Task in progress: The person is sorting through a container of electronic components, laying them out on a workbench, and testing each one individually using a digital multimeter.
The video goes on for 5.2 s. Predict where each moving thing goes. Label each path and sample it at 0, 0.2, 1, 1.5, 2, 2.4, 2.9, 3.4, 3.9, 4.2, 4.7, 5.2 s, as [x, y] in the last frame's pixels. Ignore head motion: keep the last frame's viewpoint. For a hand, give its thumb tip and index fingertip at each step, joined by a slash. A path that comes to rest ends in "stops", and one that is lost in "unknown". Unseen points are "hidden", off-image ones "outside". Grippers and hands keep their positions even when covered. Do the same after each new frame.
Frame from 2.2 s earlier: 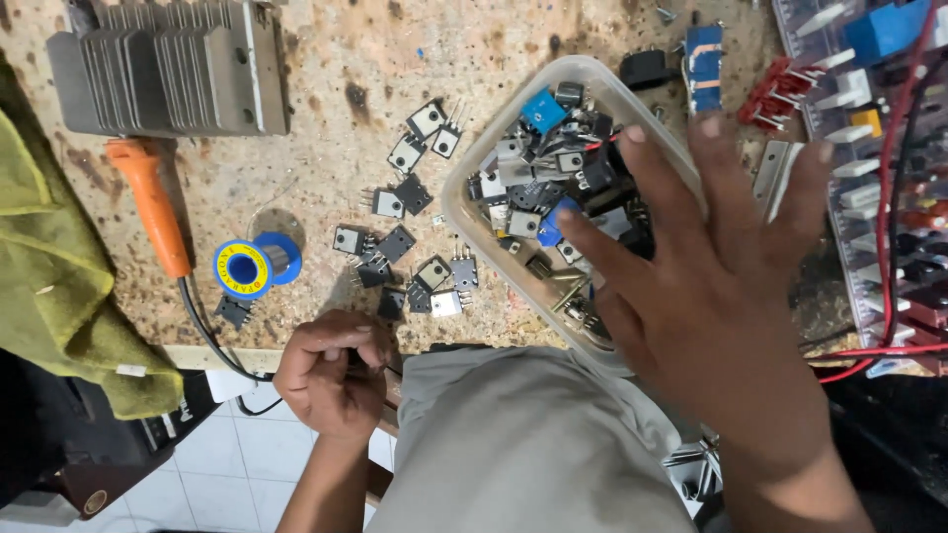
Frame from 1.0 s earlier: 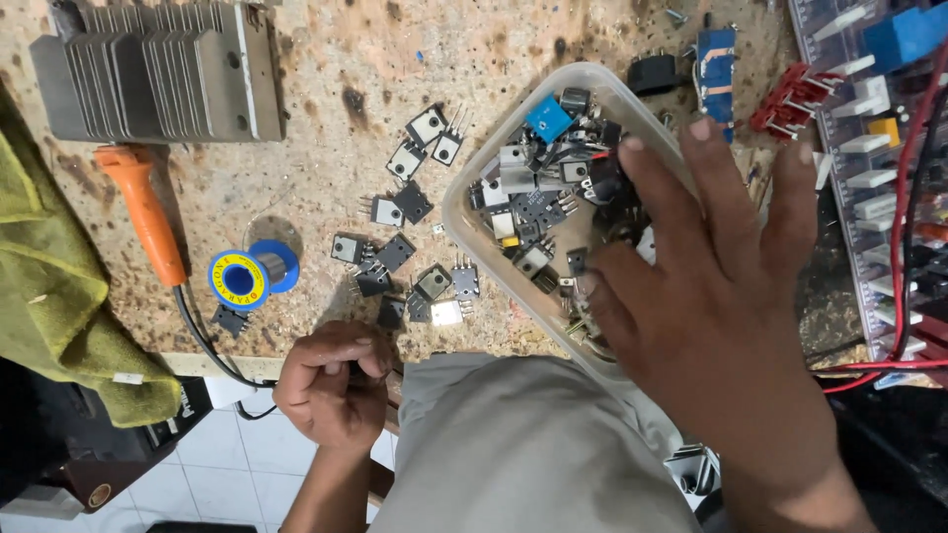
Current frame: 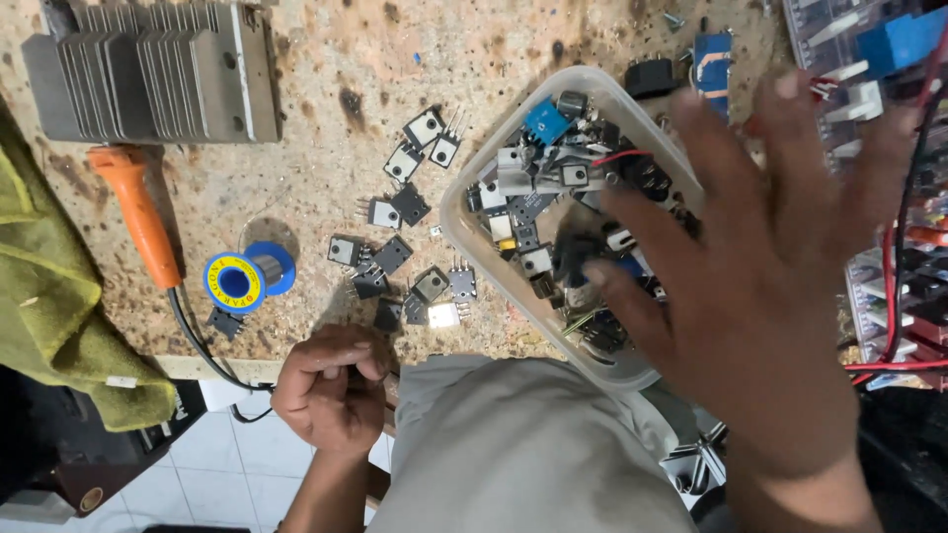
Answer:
small silver aluminium heatsink: [521, 181] [536, 184] [537, 212] [537, 212] [537, 212] [537, 212] [537, 212] [537, 212] [562, 221] [577, 226] [601, 226] [601, 226]
handful of black transistors: hidden hidden hidden hidden hidden hidden hidden [334, 408] [344, 398] [346, 390] [342, 390] [357, 386]
left hand: [334, 361]/[364, 355] [334, 361]/[362, 353] [332, 360]/[361, 351] [335, 360]/[363, 352] [332, 360]/[364, 353] [335, 361]/[365, 352] [325, 365]/[361, 355] [315, 380]/[339, 381] [324, 365]/[355, 363] [329, 363]/[358, 358] [322, 364]/[358, 357] [340, 360]/[368, 346]
right hand: [578, 268]/[609, 198] [561, 261]/[588, 188] [604, 256]/[626, 245] [638, 195]/[593, 214] [637, 173]/[609, 168] [609, 191]/[596, 161] [660, 351]/[662, 314] [551, 385]/[553, 367] [596, 250]/[504, 224] [581, 268]/[532, 274] [621, 337]/[648, 336] [565, 370]/[580, 361]

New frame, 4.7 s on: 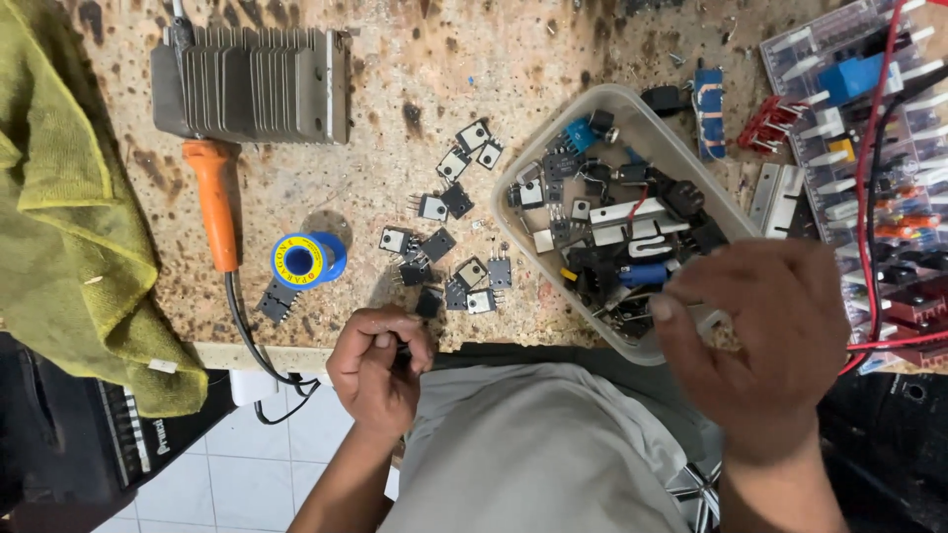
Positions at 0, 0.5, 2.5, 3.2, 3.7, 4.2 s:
handful of black transistors: [400, 357] [404, 350] [739, 434] [797, 411] [915, 84] outside
left hand: [383, 332]/[416, 326] [395, 333]/[420, 322] outside/[736, 472] [457, 494]/[415, 430] [373, 359]/[350, 315] [379, 357]/[363, 323]
right hand: [661, 290]/[681, 294] [601, 342]/[616, 333] [826, 449]/[760, 410] [901, 410]/[855, 423] outside/[919, 59] outside

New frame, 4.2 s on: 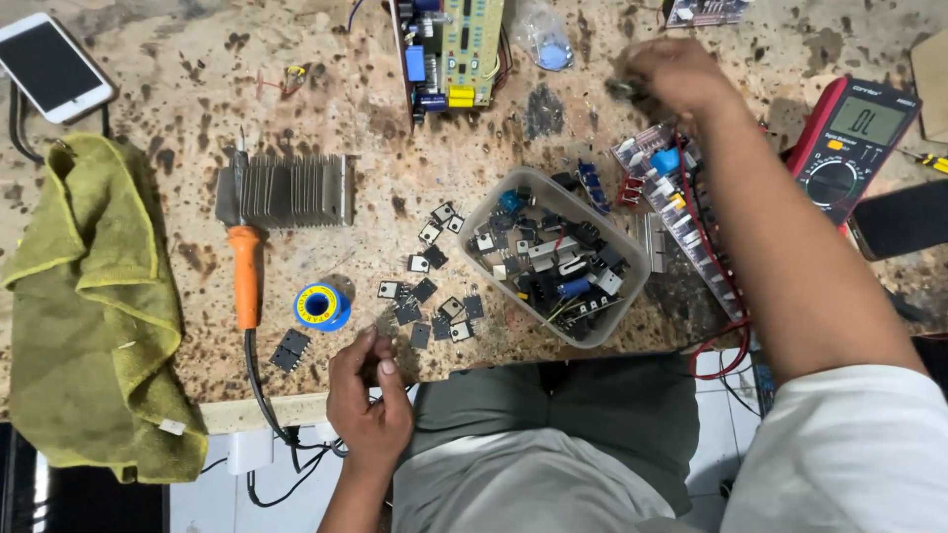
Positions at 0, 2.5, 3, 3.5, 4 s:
clear plastic container of components: [555, 256] [607, 201] [598, 202] stops
small silver aluminium heatsink: [551, 253] [593, 198] [587, 197] [588, 207] [588, 207]
blue cylindrical capacitor: [575, 287] [611, 237] [607, 234] [608, 243] [608, 243]
right hand: [632, 62]/[619, 70] [557, 296]/[575, 261] [530, 343]/[550, 324] [511, 355]/[518, 342] [483, 316]/[477, 281]

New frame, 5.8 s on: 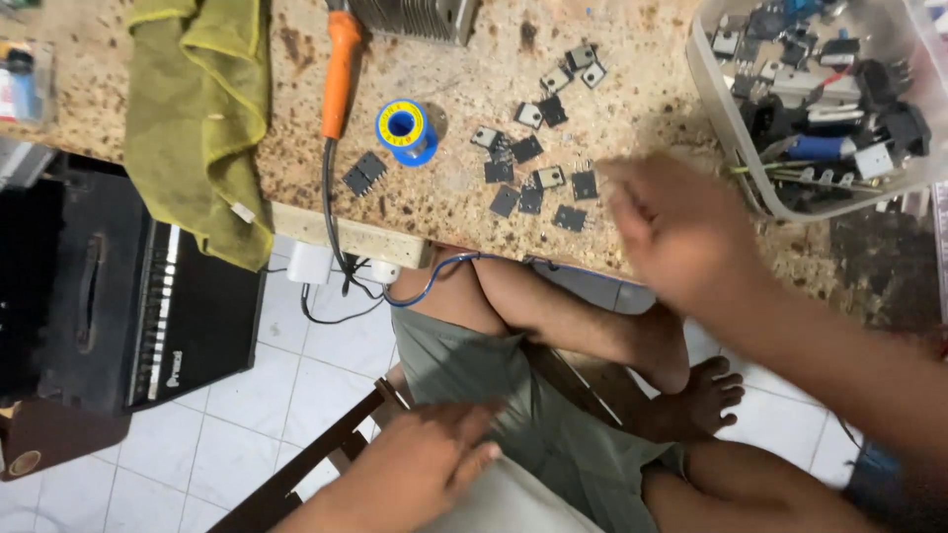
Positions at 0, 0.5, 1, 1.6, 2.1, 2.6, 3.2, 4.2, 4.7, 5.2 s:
black power transistor: [584, 184] [590, 188] [565, 208] stops
black power transistor: [550, 178] [550, 178] [550, 178] hidden hidden [616, 196] [597, 186] stops
black power transistor: [530, 198] [530, 198] [530, 198] [530, 198] [546, 180] [575, 174] stops
black power transistor: [504, 201] [504, 201] [504, 201] [504, 201] [504, 201] [504, 201] [481, 195] [516, 196] stops
black power transistor: [526, 148] [526, 148] [526, 148] [526, 148] [526, 148] [526, 148] [526, 148] [526, 148] [526, 142] [615, 183]
left hand: [493, 451]/[502, 404] [494, 452]/[495, 408] [486, 445]/[490, 404] [486, 447]/[490, 405] [489, 442]/[496, 405] [473, 338]/[471, 292] [495, 211]/[465, 195] [507, 220]/[481, 207] [494, 154]/[489, 128] [466, 153]/[466, 135]
right hand: [620, 191]/[600, 174] [605, 207]/[605, 177] [571, 191]/[556, 156] [566, 188]/[529, 191] [564, 185]/[561, 175] [618, 229]/[618, 166] [604, 219]/[620, 172] [602, 200]/[616, 167] [543, 146]/[534, 138] [617, 185]/[599, 170]

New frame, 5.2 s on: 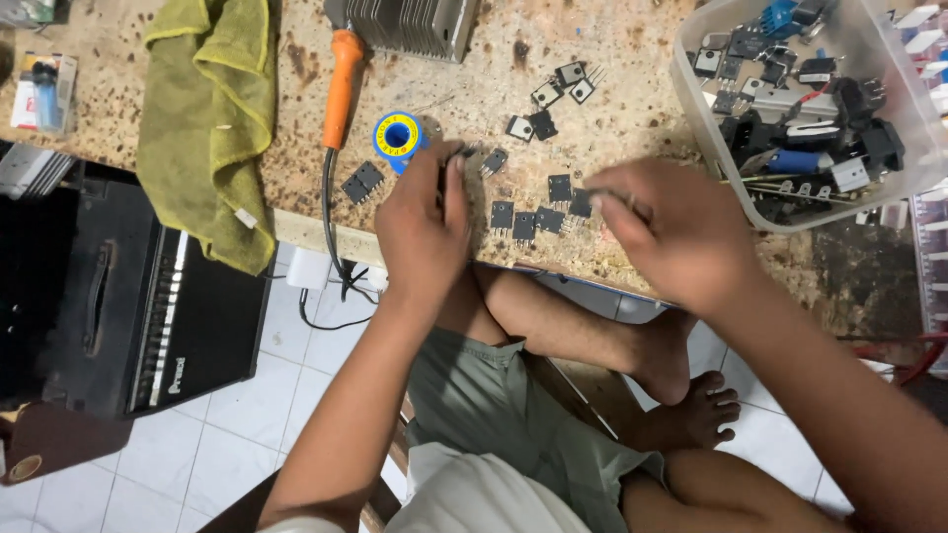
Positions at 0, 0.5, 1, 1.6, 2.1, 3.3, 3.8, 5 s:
black power transistor: [600, 197] [581, 242] [580, 245] [577, 242] [579, 226] stops
black power transistor: [462, 152] [461, 176] [461, 198] [466, 181] [471, 198] [472, 198] [476, 198] [467, 198]
small black transistor: [495, 160] [495, 160] [495, 160] [491, 157] [469, 207] [471, 212] [466, 212] [508, 247]
metal-backed transistor: [581, 90] [581, 90] [581, 90] [581, 90] [581, 90] [592, 117] hidden hidden
left hand: [453, 168]/[454, 152] [475, 239]/[482, 223] [482, 178]/[463, 152] [489, 168]/[481, 163] [464, 223]/[453, 195] [462, 230]/[456, 209] [459, 227]/[452, 206] [500, 276]/[491, 238]
right hand: [599, 198]/[583, 184] [600, 239]/[575, 238] [596, 247]/[572, 240] [592, 243]/[573, 236] [593, 227]/[581, 220] [612, 109]/[587, 150] outside [530, 240]/[511, 221]

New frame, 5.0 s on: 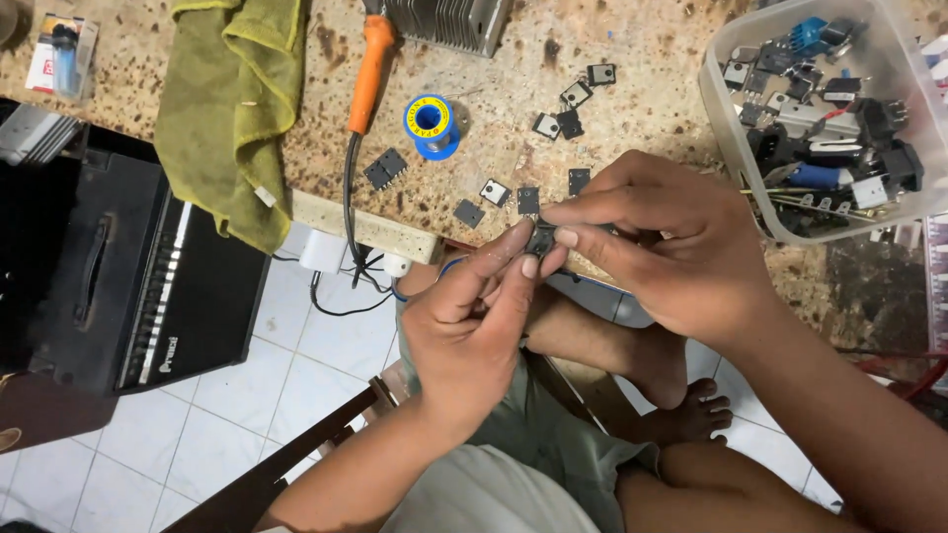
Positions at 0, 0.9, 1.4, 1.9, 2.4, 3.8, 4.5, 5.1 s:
black power transistor: [495, 192] [495, 192] [495, 192] [495, 192] [495, 192] [492, 192] [491, 190] [505, 217]
small black transistor: [541, 240] [544, 240] [546, 250] [838, 86] hidden hidden hidden hidden
black power transistor: [570, 124] [570, 124] [570, 124] [570, 124] [570, 124] [616, 214] stops
left hand: [532, 268]/[526, 230] [532, 269]/[528, 227] [533, 272]/[527, 238] [481, 230]/[482, 211] [477, 202]/[478, 183] [501, 206]/[489, 172] [500, 208]/[487, 172] [517, 248]/[511, 234]
right hand: [567, 234]/[551, 213] [574, 232]/[558, 210] [560, 258]/[552, 225] [851, 85]/[853, 76] [592, 139]/[595, 115] [635, 209]/[620, 197] stops

